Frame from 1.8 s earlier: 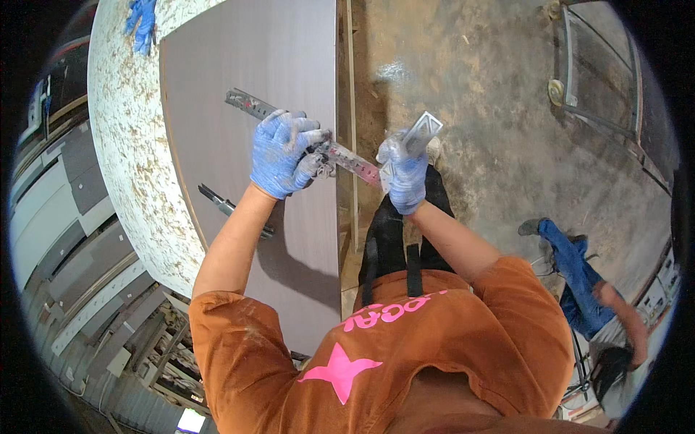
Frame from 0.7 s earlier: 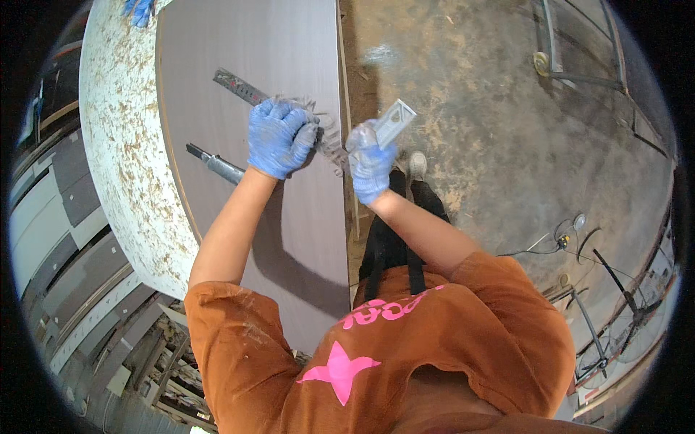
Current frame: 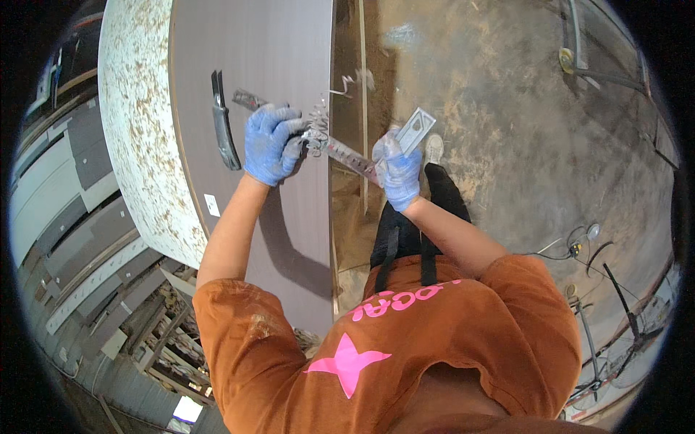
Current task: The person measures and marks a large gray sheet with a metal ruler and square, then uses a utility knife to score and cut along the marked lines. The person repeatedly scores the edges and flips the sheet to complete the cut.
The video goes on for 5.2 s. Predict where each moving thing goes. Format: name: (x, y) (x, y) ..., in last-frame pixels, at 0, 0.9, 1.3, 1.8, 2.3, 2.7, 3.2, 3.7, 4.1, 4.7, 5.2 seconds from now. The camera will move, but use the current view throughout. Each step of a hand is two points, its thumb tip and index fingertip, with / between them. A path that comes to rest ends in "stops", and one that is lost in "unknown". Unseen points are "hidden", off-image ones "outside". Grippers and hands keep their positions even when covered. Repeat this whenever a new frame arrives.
metal try square: (341, 154) (349, 102) (338, 105) (363, 108) (365, 120) (367, 94) (386, 93) (365, 93) (344, 116) (339, 160) (333, 179)
left hand: (305, 139)/(302, 124) (295, 199)/(286, 186) (288, 211)/(277, 197) (301, 182)/(291, 160) (328, 102)/(326, 85) (326, 87)/(318, 76) (339, 78)/(334, 67) (336, 76)/(323, 65) (324, 94)/(311, 83) (321, 160)/(310, 146) (319, 177)/(311, 164)
right hand: (384, 137)/(382, 140) (399, 111)/(397, 112) (384, 112)/(384, 114) (406, 117)/(406, 119) (413, 120)/(417, 121) (428, 73)/(429, 72) (465, 91)/(463, 86) (437, 94)/(441, 99) (399, 105)/(407, 102) (399, 147)/(405, 142) (385, 161)/(395, 154)

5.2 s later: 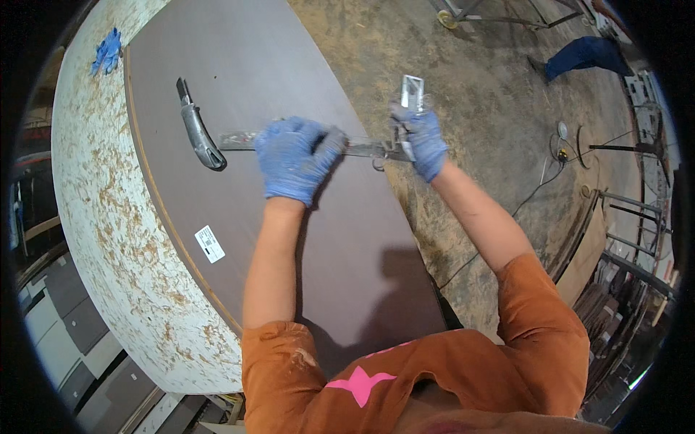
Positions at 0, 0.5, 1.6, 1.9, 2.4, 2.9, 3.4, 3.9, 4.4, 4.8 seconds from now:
metal try square: (354, 149) (359, 156) (371, 210) (397, 217) (402, 233) (399, 261) (409, 281) (414, 302) (421, 319) (415, 326)
left hand: (343, 136)/(326, 134) (345, 121)/(323, 132) (361, 180)/(337, 192) (356, 210)/(345, 205) (356, 228)/(347, 221) (369, 255)/(360, 250) (386, 285)/(381, 277) (402, 310)/(400, 300) (405, 325)/(402, 319) (403, 325)/(400, 320)
right hand: (392, 105)/(394, 101) (411, 129)/(416, 129) (414, 172)/(418, 165) (450, 177)/(448, 171) (437, 194)/(438, 190) (429, 225)/(435, 215) (438, 245)/(440, 234) (443, 268)/(445, 259) (450, 287)/(453, 279) (443, 299)/(445, 288)

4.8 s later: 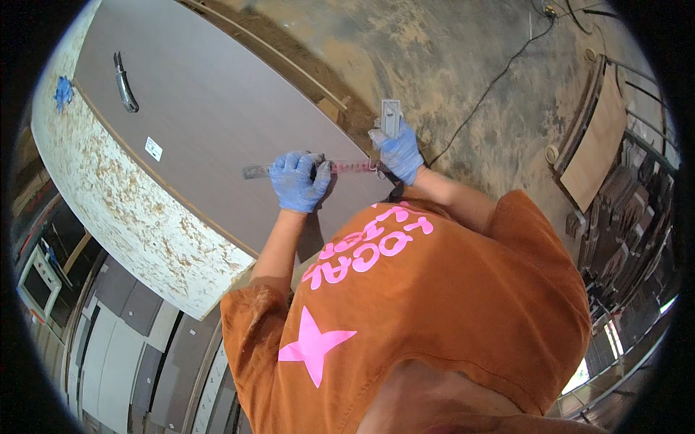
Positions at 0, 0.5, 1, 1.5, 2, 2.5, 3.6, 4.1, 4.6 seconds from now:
metal try square: (343, 166) (365, 174) (369, 172) (367, 165) (390, 170) (382, 180) (379, 170) (370, 185) (360, 208)
left hand: (325, 166)/(319, 160) (332, 177)/(324, 172) (337, 172)/(331, 163) (347, 156)/(339, 146) (388, 143)/(372, 141) (392, 157)/(380, 148) (395, 146)/(377, 136) (388, 174)/(374, 162) (375, 196)/(367, 184)
right hand: (371, 132)/(376, 122) (393, 139)/(398, 129) (406, 139)/(410, 133) (412, 144)/(415, 142) (435, 172)/(437, 172) (422, 196)/(424, 191) (419, 185)/(423, 183) (403, 199)/(409, 196) (391, 218)/(397, 211)

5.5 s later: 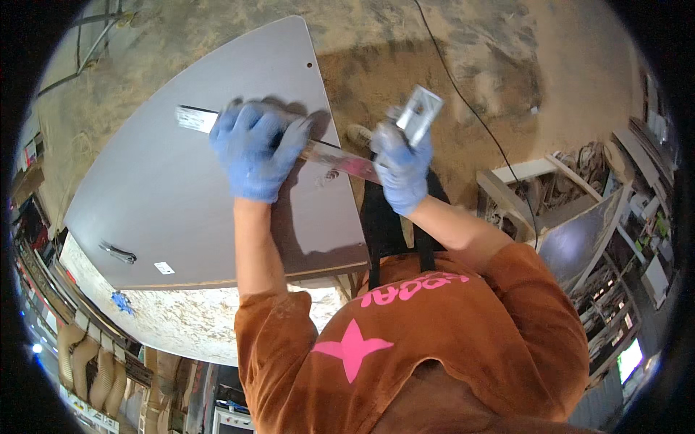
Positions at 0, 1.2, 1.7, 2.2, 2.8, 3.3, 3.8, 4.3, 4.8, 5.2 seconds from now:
metal try square: (326, 154) (340, 229) (340, 244) (346, 260) (363, 272) (490, 197) (385, 227) (262, 321) (253, 345) (253, 345)
gray utility knife: (118, 254) (118, 254) (118, 254) (118, 254) (118, 254) (118, 254) (118, 254) (118, 254) (119, 252) (122, 221)
left hand: (306, 122)/(289, 124) (315, 210)/(304, 192) (321, 230)/(312, 216) (325, 241)/(318, 236) (324, 237)/(310, 225) (401, 216)/(384, 190) (380, 244)/(373, 204) (273, 313)/(275, 310) (133, 250)/(124, 261) (134, 222)/(130, 221)
right hand: (383, 127)/(392, 110) (365, 187)/(367, 167) (350, 213)/(356, 188) (364, 229)/(371, 200) (395, 233)/(398, 218) (529, 190)/(523, 191) (479, 199)/(461, 197) (294, 238)/(286, 220) (293, 208)/(285, 198) (295, 211)/(294, 200)

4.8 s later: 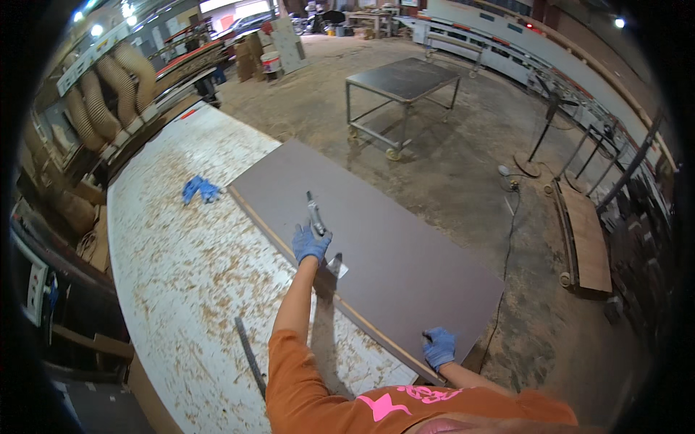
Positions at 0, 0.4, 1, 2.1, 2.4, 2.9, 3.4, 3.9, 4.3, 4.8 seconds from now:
gray utility knife: (315, 216) (329, 218) (466, 354) (471, 378) (457, 368) (462, 356) (476, 332) (469, 346) (480, 324) (482, 320)
left hand: (330, 234)/(307, 220) (336, 232)/(333, 227) (445, 371)/(449, 351) (433, 341)/(440, 326) (410, 301)/(400, 283) (412, 303)/(403, 285) stops
right hand: (423, 340)/(424, 333) (419, 342)/(421, 339) (469, 337)/(466, 338) (465, 373)/(470, 367) (453, 371)/(462, 358) (457, 358)/(465, 348) (472, 334)/(476, 328) (465, 348)/(471, 338) (476, 326)/(478, 324) (480, 320)/(482, 317)

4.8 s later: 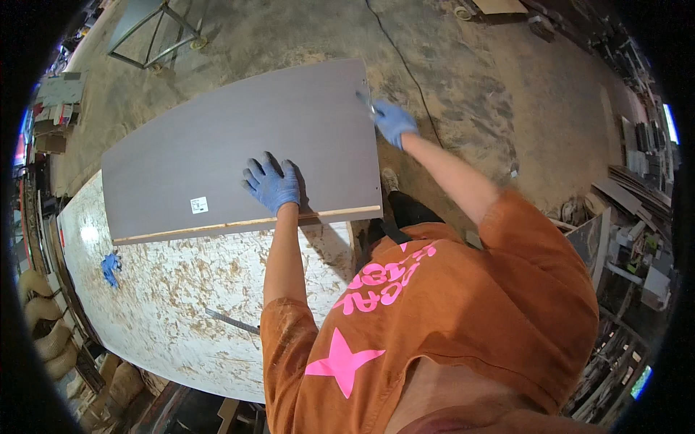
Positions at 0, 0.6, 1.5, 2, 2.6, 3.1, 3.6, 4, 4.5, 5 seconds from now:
gray utility knife: (374, 111) (376, 123) (368, 87) (381, 71) (366, 70) (366, 74) (369, 91) (383, 181) (392, 231) (433, 192)
left hand: (286, 163)/(263, 155) (285, 164)/(263, 156) (283, 167)/(262, 158) (281, 171)/(261, 162) (298, 193)/(275, 182) (297, 191)/(275, 180) (297, 187)/(276, 179) (296, 186)/(274, 178) (297, 182)/(275, 175) (377, 196)/(357, 173)
right hand: (369, 112)/(371, 107) (374, 128)/(374, 119) (366, 91)/(367, 85) (375, 77)/(379, 75) (371, 73)/(355, 65) (368, 78)/(355, 74) (366, 91)/(355, 90) (379, 184)/(363, 182) (395, 239)/(373, 246) (424, 185)/(422, 184)

